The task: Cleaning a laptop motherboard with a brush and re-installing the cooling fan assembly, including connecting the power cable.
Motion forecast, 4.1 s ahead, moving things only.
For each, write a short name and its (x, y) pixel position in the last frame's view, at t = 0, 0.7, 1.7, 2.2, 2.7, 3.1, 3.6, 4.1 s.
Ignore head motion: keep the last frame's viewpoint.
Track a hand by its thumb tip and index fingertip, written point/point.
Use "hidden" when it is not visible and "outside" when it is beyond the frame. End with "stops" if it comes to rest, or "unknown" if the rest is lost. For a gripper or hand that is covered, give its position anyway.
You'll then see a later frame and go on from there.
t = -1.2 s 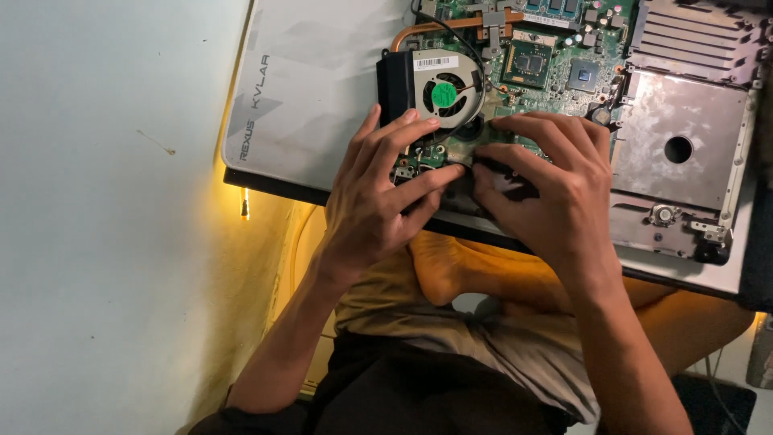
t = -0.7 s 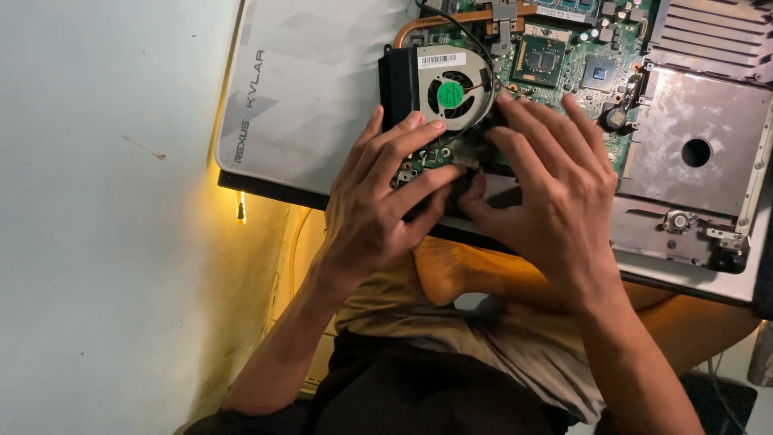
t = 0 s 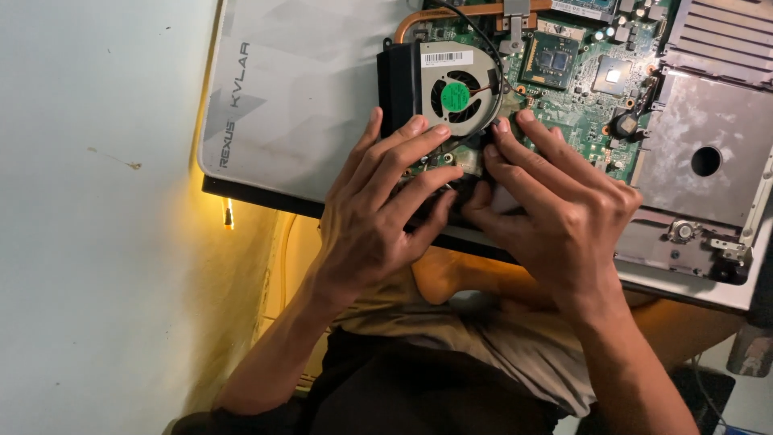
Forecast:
thin black power cable: (500, 89) (500, 99) (541, 113) (540, 114) (565, 116) (565, 116) (565, 116) hidden
left hand: (454, 183)/(461, 166) (472, 207)/(482, 165) (470, 199)/(464, 192) (448, 180)/(455, 164) (389, 123)/(388, 87) (387, 127)/(380, 75) (377, 113)/(361, 65) (368, 113)/(374, 85)
right hand: (481, 168)/(482, 153) (505, 183)/(497, 151) (505, 173)/(496, 167) (530, 163)/(531, 132) (570, 235)/(559, 249) (591, 196)/(568, 221) (576, 215)/(545, 217) (454, 166)/(447, 8)

